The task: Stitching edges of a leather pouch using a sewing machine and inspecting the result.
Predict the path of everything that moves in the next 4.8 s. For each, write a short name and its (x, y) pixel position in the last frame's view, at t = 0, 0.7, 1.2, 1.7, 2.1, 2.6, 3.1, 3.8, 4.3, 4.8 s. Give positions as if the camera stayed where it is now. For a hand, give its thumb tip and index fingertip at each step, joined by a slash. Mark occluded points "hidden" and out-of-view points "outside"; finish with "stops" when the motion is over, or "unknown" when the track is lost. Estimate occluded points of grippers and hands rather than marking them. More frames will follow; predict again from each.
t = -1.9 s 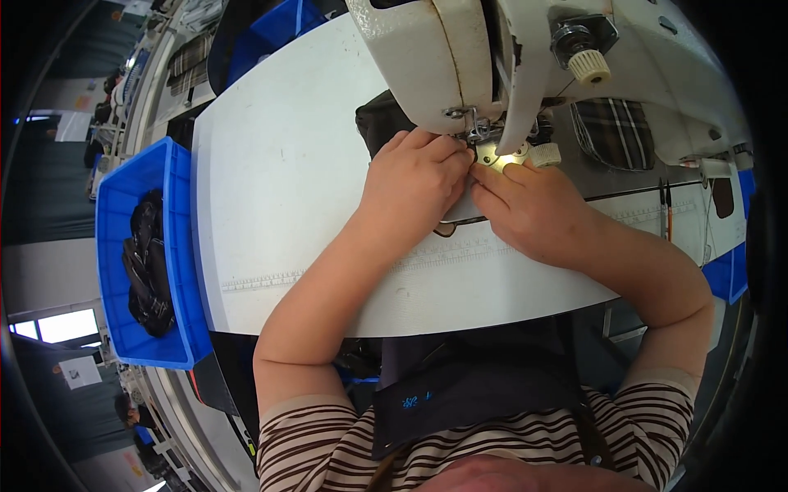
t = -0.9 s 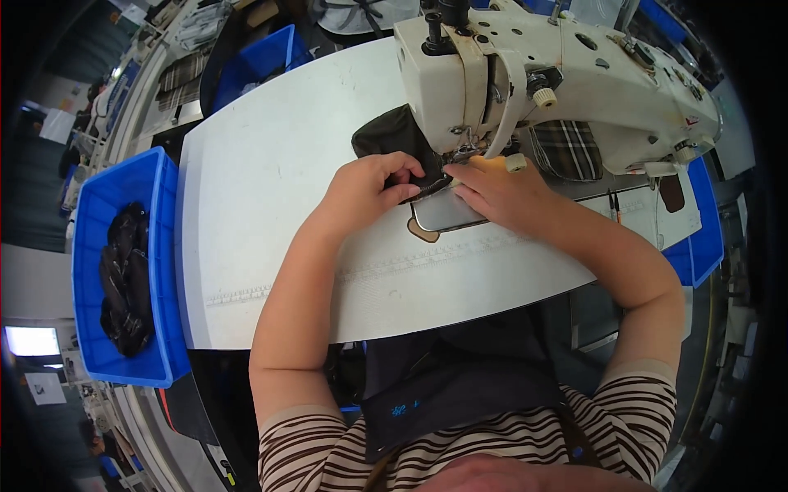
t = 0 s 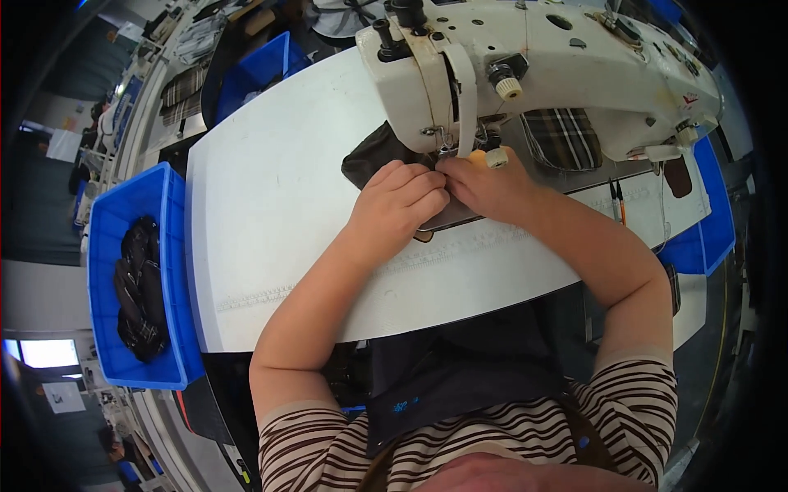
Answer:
left hand: (427, 206)/(441, 196) (421, 189)/(415, 173) (420, 184)/(431, 173) (418, 197)/(434, 181) (421, 199)/(440, 180) (416, 196)/(440, 179) (419, 192)/(439, 172) (418, 196)/(439, 177) (421, 198)/(440, 177) (416, 191)/(432, 175)
right hand: (448, 182)/(451, 177) (442, 180)/(450, 177) (459, 212)/(438, 193) (460, 222)/(442, 205) (462, 221)/(445, 205) (459, 218)/(451, 205) (462, 213)/(440, 198) (463, 217)/(439, 198) (461, 214)/(446, 201) (465, 214)/(444, 193)

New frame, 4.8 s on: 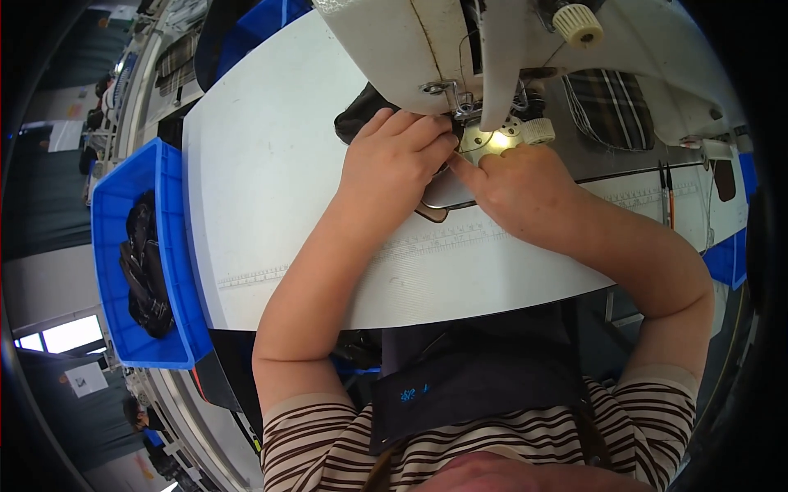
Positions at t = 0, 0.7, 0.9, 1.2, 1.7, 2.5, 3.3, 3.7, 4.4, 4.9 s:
dark zippered pouch: (387, 125) (391, 145) (390, 146) (392, 146) (397, 143) (398, 161) (399, 158) (397, 155) stops
left hand: (429, 155)/(449, 137) (445, 174)/(463, 153) (445, 178)/(464, 155) (447, 174)/(465, 144) (431, 173)/(452, 146) (438, 168)/(446, 157) (453, 178)/(459, 169) (458, 171)/(461, 156) (453, 167)/(458, 154) (453, 159)/(453, 151)
right hand: (489, 185)/(464, 158) (498, 193)/(481, 175) (499, 194)/(482, 175) (503, 181)/(484, 159) (488, 186)/(470, 166) (489, 189)/(478, 172) (498, 194)/(479, 170) (500, 200)/(478, 177) (497, 190)/(486, 177) (494, 185)/(484, 172)

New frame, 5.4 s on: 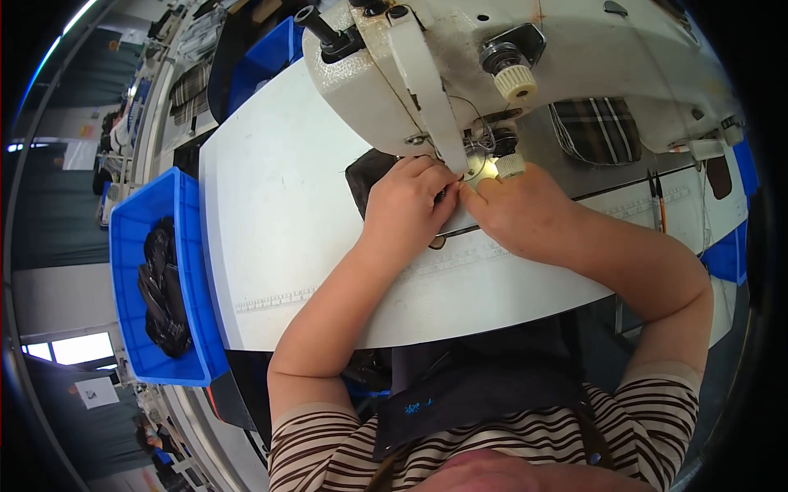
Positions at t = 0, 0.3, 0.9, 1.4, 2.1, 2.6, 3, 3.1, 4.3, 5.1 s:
dark zippered pouch: (394, 184) (390, 181) (389, 173) (390, 175) (385, 170) (390, 178) (387, 181) (389, 181) (386, 175) (386, 168)
left hand: (452, 187)/(453, 176) (450, 184)/(450, 169) (429, 174)/(427, 161) (422, 172)/(435, 162) (436, 182)/(440, 167) (439, 182)/(442, 168) (432, 181)/(431, 166) (436, 176)/(430, 162) (437, 182)/(439, 170) (436, 181)/(430, 173)
right hand: (489, 212)/(483, 203) (485, 202)/(479, 197) (483, 193)/(470, 185) (473, 196)/(458, 181) (474, 194)/(458, 179) (476, 197)/(468, 189) (476, 197)/(466, 188) (477, 195)/(466, 186) (482, 197)/(456, 178) (482, 192)/(473, 177)

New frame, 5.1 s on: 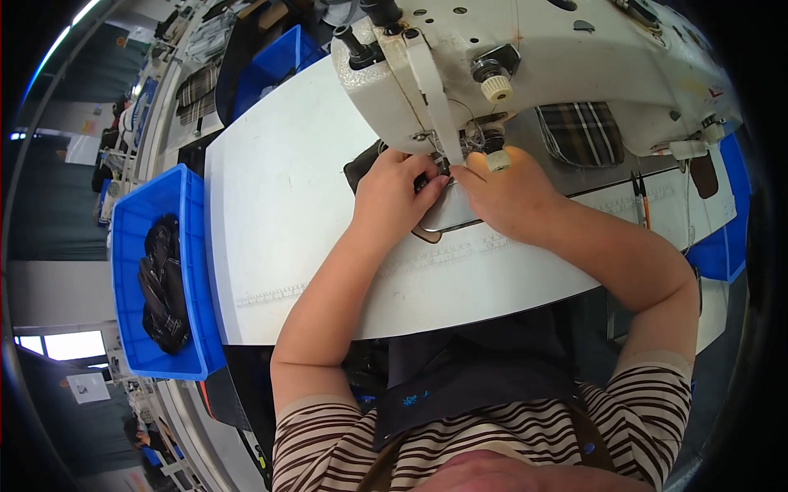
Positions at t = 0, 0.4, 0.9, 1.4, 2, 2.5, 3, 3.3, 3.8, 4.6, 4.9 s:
dark zippered pouch: (389, 170) (390, 168) (392, 172) (390, 177) (389, 174) (387, 173) (390, 173) (393, 177) (397, 185) stops
left hand: (435, 183)/(430, 175) (446, 178)/(443, 162) (431, 186)/(447, 172) (440, 179)/(438, 173) (440, 178)/(439, 170) (433, 198)/(447, 180) (434, 202)/(451, 178) (438, 208)/(454, 178) (442, 203)/(453, 170) (442, 197)/(449, 172) (442, 195)/(451, 176)
right hand: (478, 194)/(469, 180) (479, 192)/(472, 181) (476, 197)/(466, 188) (473, 199)/(474, 197) (474, 205)/(467, 194) (478, 191)/(471, 182) (480, 188)/(469, 178) (485, 190)/(469, 177) (484, 187)/(473, 174) (483, 195)/(479, 183) (494, 152)/(506, 152)

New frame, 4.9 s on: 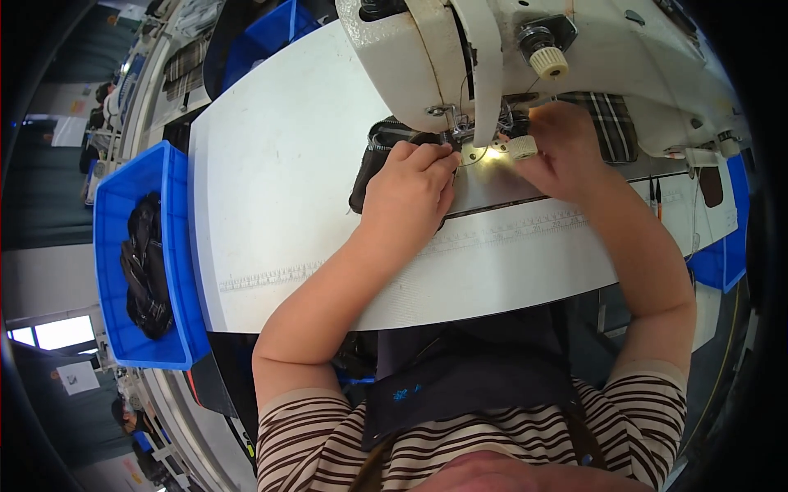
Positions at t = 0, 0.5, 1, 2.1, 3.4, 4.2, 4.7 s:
dark zippered pouch: (401, 167) (401, 173) (406, 173) (419, 207) (417, 202) (420, 195) (418, 193)
left hand: (447, 177)/(458, 157) (453, 180)/(461, 163) (447, 218)/(464, 180) (436, 176)/(440, 154) (431, 187)/(456, 160) (435, 177)/(454, 155) (436, 170)/(447, 154)
right hand: (509, 135)/(520, 135) (529, 99)/(532, 110) (507, 146)/(527, 149) (479, 204)/(469, 193) (478, 228)/(467, 193) (474, 217)/(467, 182) (473, 214)/(467, 181)

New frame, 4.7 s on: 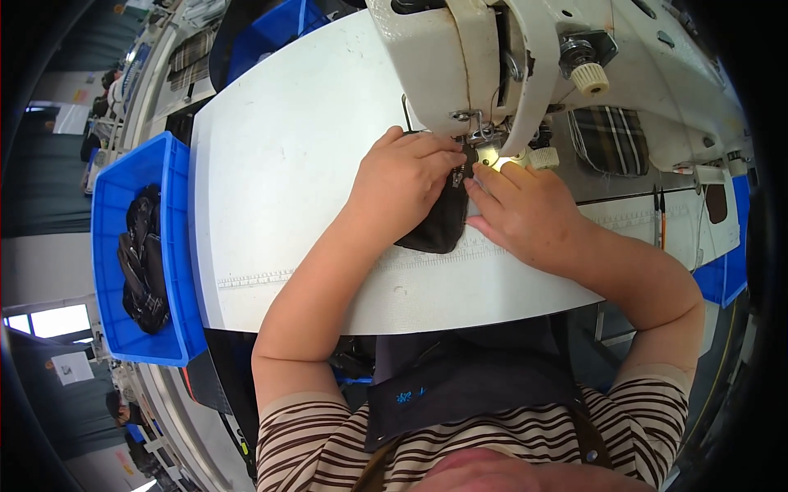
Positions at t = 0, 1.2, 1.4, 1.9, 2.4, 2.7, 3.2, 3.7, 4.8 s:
left hand: (446, 174)/(458, 158) (431, 134)/(429, 108) (438, 155)/(444, 130) (433, 148)/(438, 136) (453, 153)/(448, 141) (457, 157)/(458, 139) (458, 149)/(451, 134) (451, 143)/(450, 128) (473, 213)/(476, 183)
right hand: (480, 221)/(476, 187) (483, 215)/(479, 204) (482, 214)/(481, 204) (484, 216)/(474, 197) (487, 214)/(480, 203) (489, 221)/(486, 212) (495, 214)/(486, 203) (498, 211)/(486, 195) (516, 201)/(508, 190)

